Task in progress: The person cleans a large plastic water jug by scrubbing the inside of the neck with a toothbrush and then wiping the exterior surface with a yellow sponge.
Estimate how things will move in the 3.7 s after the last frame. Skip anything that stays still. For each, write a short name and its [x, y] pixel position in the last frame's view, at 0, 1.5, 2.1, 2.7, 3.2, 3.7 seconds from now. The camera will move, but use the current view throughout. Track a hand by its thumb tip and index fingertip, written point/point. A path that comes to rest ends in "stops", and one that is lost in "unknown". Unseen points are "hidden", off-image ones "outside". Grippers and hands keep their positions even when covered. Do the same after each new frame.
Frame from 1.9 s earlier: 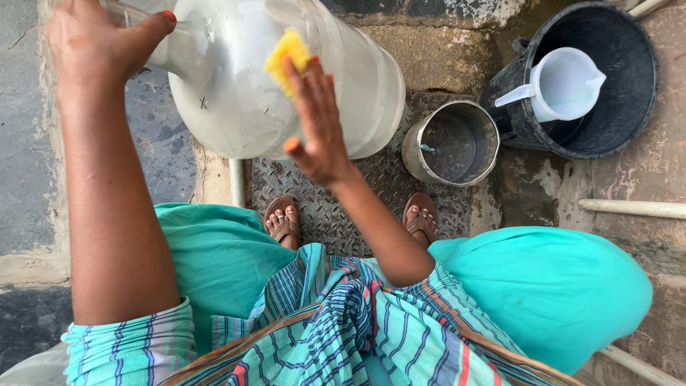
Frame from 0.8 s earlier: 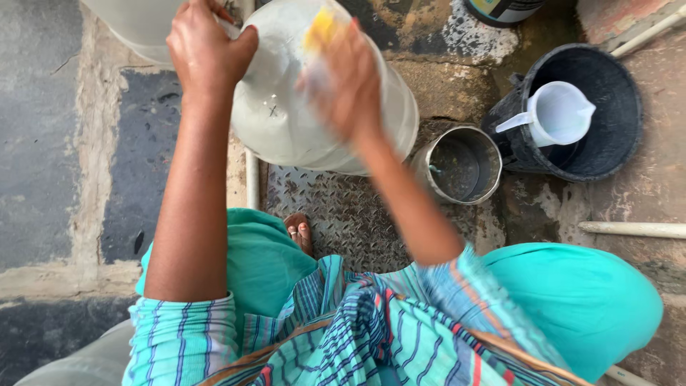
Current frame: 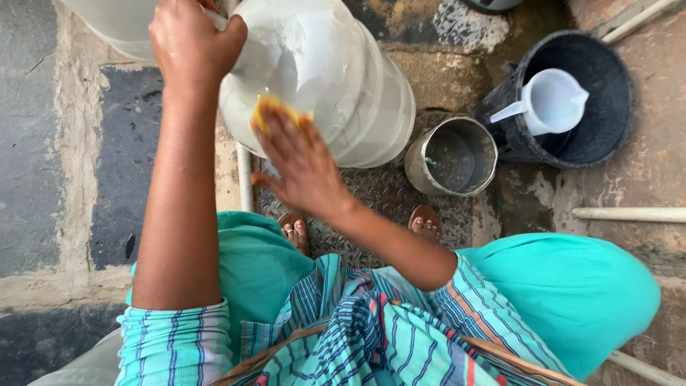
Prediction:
yellow sponge: [279, 118] [332, 96] [372, 80] [416, 82] [419, 107] [420, 105]
left hand: [232, 19]/[209, 8] [204, 21]/[189, 16] [203, 20]/[190, 16] [193, 34]/[175, 14] [193, 28]/[162, 12] [192, 30]/[152, 15]
right hand: [256, 170]/[263, 113] [320, 164]/[341, 108] [349, 113]/[377, 86] [411, 97]/[419, 75] [399, 121]/[419, 103] [442, 110]/[416, 98]

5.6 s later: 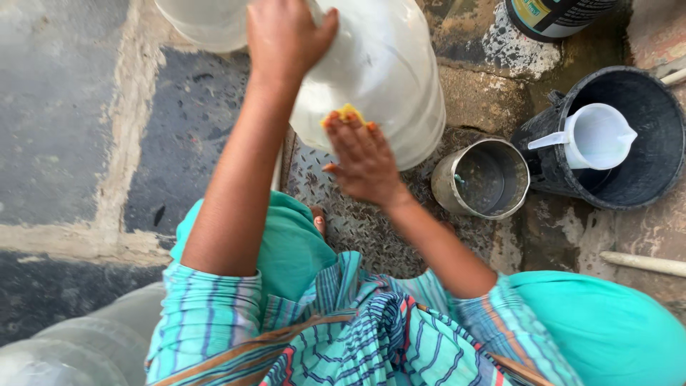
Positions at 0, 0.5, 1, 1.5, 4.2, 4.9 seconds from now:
large translucent plastic water jug: hidden [376, 102] [371, 76] [390, 77] hidden [371, 56]
yellow sponge: [346, 118] [397, 42] [380, 114] [342, 16] [422, 102] [428, 122]
right hand: [338, 147]/[346, 106] [375, 82]/[386, 36] [312, 160]/[356, 95] [283, 83]/[327, 15] [403, 119]/[434, 87] [456, 109]/[430, 107]

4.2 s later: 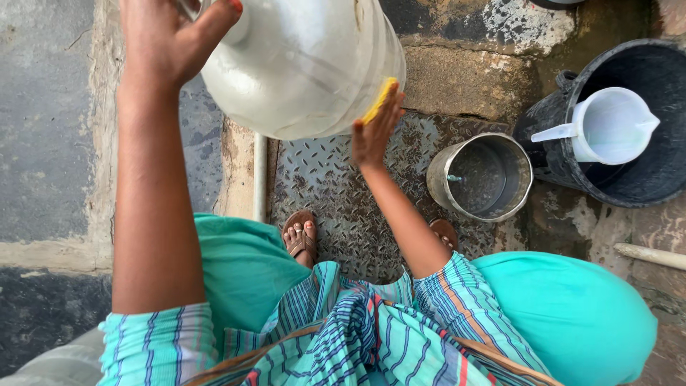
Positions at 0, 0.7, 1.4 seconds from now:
large translucent plastic water jug: hidden [313, 56] [313, 72]
yellow sponge: [381, 100] [407, 114] [375, 26]
right hand: [360, 120]/[394, 81] [434, 99]/[409, 96] [387, 58]/[378, 22]

